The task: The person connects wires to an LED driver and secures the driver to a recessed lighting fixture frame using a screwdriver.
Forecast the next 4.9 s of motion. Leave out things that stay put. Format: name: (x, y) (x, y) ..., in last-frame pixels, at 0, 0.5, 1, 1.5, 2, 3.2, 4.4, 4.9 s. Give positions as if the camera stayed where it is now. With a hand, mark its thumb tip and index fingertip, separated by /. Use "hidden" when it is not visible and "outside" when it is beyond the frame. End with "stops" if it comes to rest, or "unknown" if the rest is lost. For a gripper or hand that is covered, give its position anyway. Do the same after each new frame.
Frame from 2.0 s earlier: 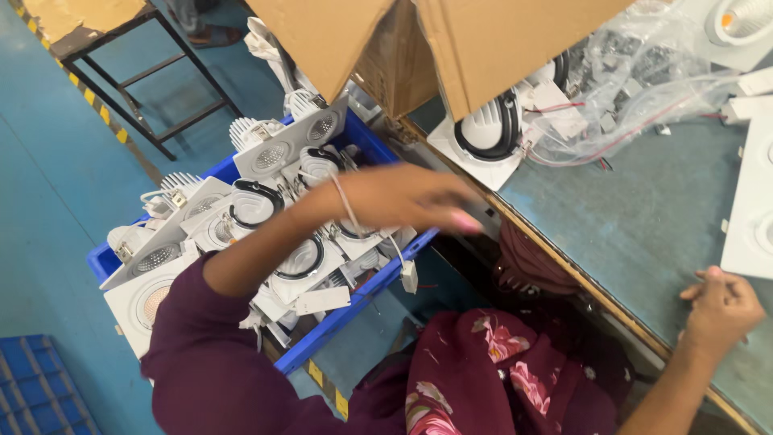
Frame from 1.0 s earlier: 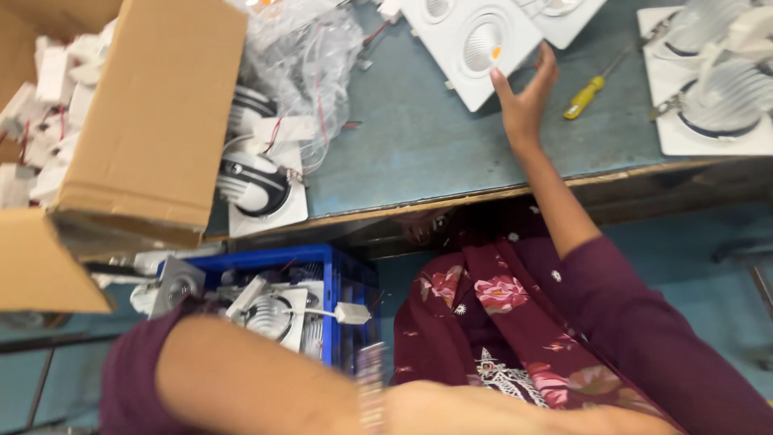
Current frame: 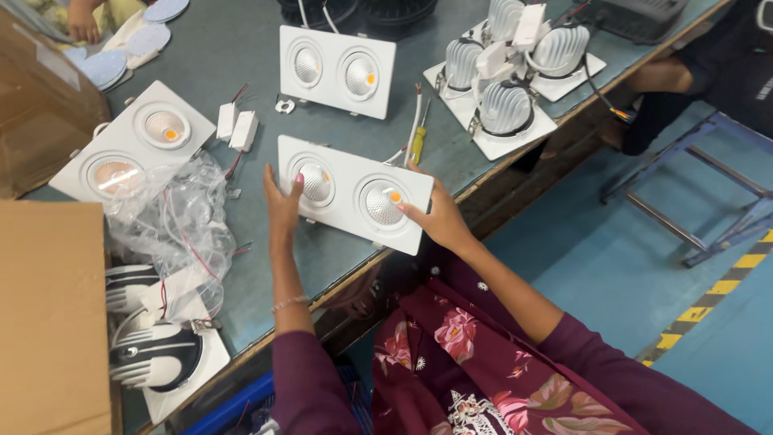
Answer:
white twin-spot recessed light fixture: (351, 193) (355, 207) (292, 215) (283, 234) (262, 225) (228, 225) stops
left hand: (300, 174)/(269, 164) (300, 218)/(284, 204) (264, 257)/(246, 261) (338, 285)/(337, 277) (303, 278)/(314, 247) (324, 241)/(324, 231) (294, 244)/(296, 240) (299, 233)/(291, 213)
right hand: (402, 206)/(411, 166) (413, 193)/(423, 173) (341, 176)/(350, 156) (326, 200)/(317, 183) (321, 206)/(315, 194) (317, 204)/(311, 196) (324, 213)/(329, 212) (321, 210)/(325, 209)

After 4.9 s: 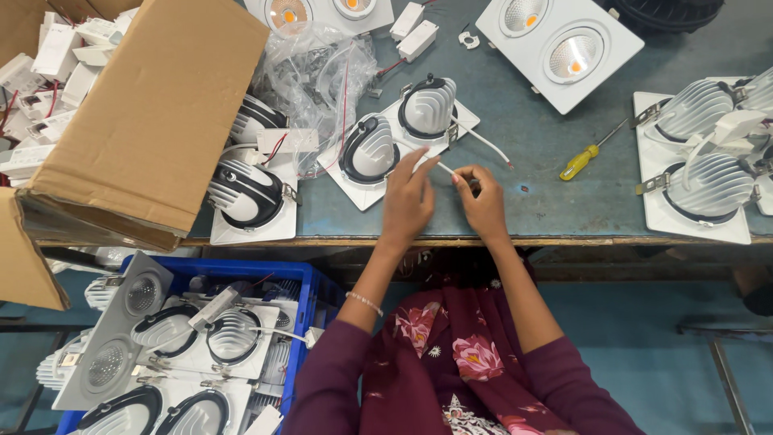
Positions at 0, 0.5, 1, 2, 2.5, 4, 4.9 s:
left hand: (425, 183)/(434, 162) (441, 182)/(436, 177) (440, 187)/(436, 185) (443, 189)/(443, 184) (438, 184)/(437, 187) (444, 189)/(443, 190) (446, 190)/(443, 190)
right hand: (454, 176)/(456, 176) (454, 181)/(454, 181) (452, 190)/(450, 182) (456, 191)/(455, 191) (453, 197)/(453, 195) (457, 195)/(459, 180) (473, 181)/(480, 188)

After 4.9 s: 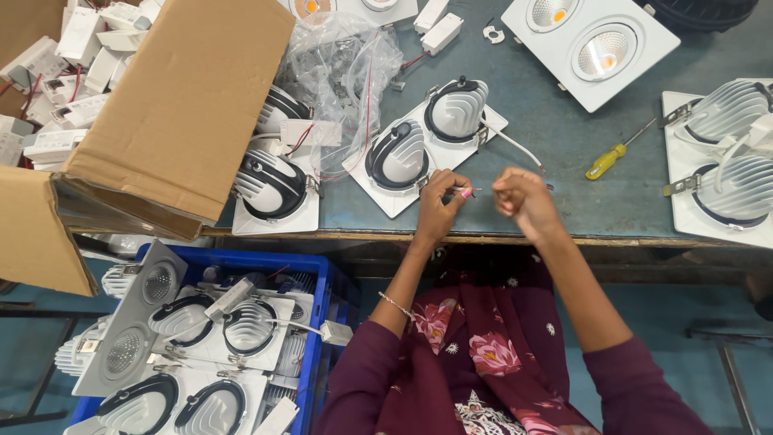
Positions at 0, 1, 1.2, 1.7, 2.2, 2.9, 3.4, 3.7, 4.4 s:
right hand: (499, 182)/(505, 189) (480, 189)/(484, 196) (486, 185)/(492, 193) (481, 193)/(479, 186) (474, 193)/(475, 188) (474, 192)/(471, 183) (476, 187)/(477, 184) (477, 190)/(477, 187) (488, 193)/(481, 187)

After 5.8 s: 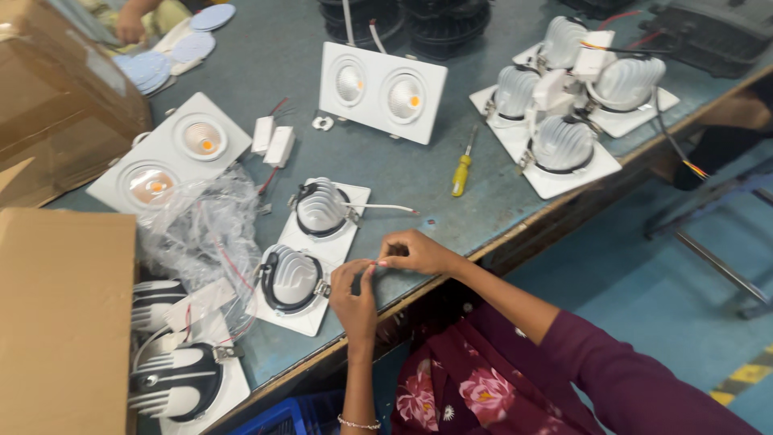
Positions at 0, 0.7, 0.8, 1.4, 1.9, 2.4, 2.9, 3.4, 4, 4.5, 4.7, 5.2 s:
white LED driver with red wires: (279, 146) (279, 146) (279, 146) (283, 150) (315, 146) (433, 229) (394, 252) (390, 255) (390, 252) (388, 251) (389, 252) (394, 265)
left hand: (371, 268)/(369, 263) (361, 272)/(359, 269) (362, 272)/(360, 268) (348, 268)/(346, 265) (350, 266)/(348, 264) (354, 267)/(352, 267) stops
right hand: (382, 266)/(385, 264) (385, 237)/(384, 247) (382, 222)/(382, 231) (290, 157)/(257, 152) (308, 160)/(289, 144) (433, 229)/(431, 206) (421, 238)/(428, 234) (407, 267)/(397, 237) (402, 262)/(397, 230) (401, 262)/(396, 230) (402, 263)/(397, 231) (422, 233)/(416, 218)

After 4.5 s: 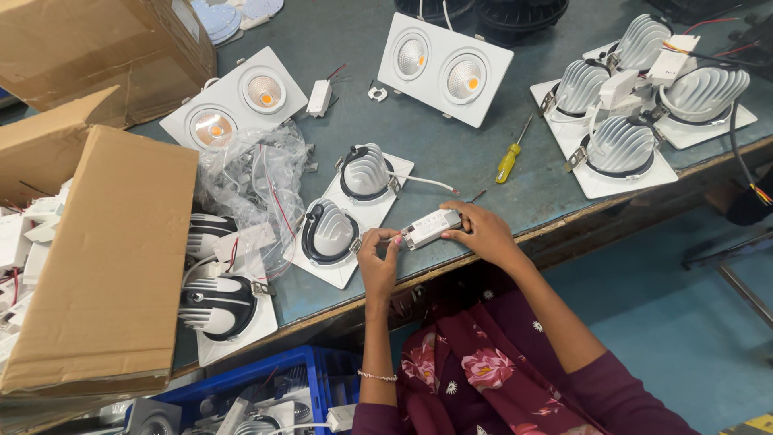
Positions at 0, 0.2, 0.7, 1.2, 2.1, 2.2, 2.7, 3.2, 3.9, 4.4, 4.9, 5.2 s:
white LED driver with red wires: (431, 227) (432, 228) (436, 241) (436, 241) (436, 241) (436, 241) (433, 243) (432, 242) (435, 248) (432, 253) stops
yellow-handled screwdriver: (513, 152) (513, 152) (513, 152) (516, 156) (533, 166) (565, 169) (472, 232) (467, 235) (458, 207) (438, 215) stops
left hand: (399, 237)/(398, 236) (400, 238)/(399, 237) (401, 238)/(399, 237) (401, 240)/(399, 239) (400, 245)/(398, 243) (400, 245)/(399, 243) (400, 240)/(399, 239) (403, 261)/(401, 259) stops
right hand: (444, 239)/(444, 208) (445, 240)/(445, 209) (470, 214)/(466, 199) (495, 185)/(504, 174) (546, 166)/(550, 159) (601, 152)/(584, 152) (432, 236)/(431, 220) (429, 238)/(435, 223) (489, 174)/(464, 222) (458, 185)/(447, 227) (446, 189)/(439, 229) (449, 188)/(440, 230)

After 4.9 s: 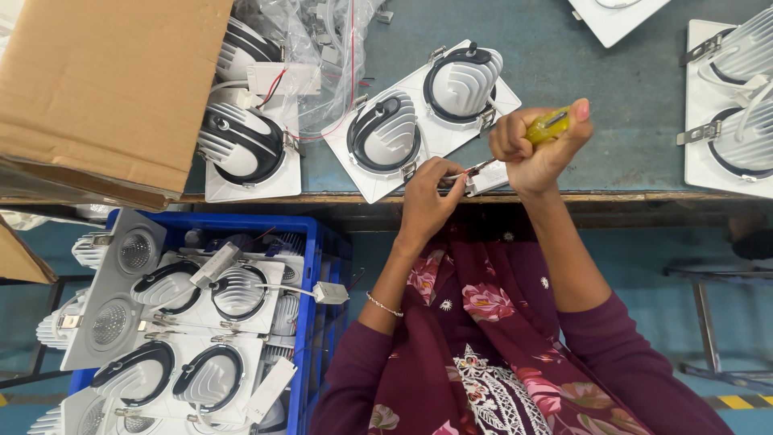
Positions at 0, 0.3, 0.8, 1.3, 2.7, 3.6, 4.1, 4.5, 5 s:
white LED driver with red wires: (490, 176) (491, 177) (490, 179) (487, 176) (472, 183) stops
yellow-handled screwdriver: (531, 138) (532, 138) (534, 138) (542, 143) (525, 188) (515, 191) (515, 190) (510, 188) (508, 189)
left hand: (463, 178)/(460, 172) (463, 178)/(460, 173) (466, 180)/(462, 176) (464, 176)/(457, 173) (455, 186)/(453, 178) (446, 182)/(445, 169) (448, 187)/(452, 170) (446, 190)/(452, 170) (441, 184)/(446, 171)
right hand: (596, 111)/(535, 157) (599, 111)/(536, 158) (602, 111)/(537, 157) (620, 116)/(552, 156) (481, 198)/(480, 167) (468, 194)/(477, 165) stops

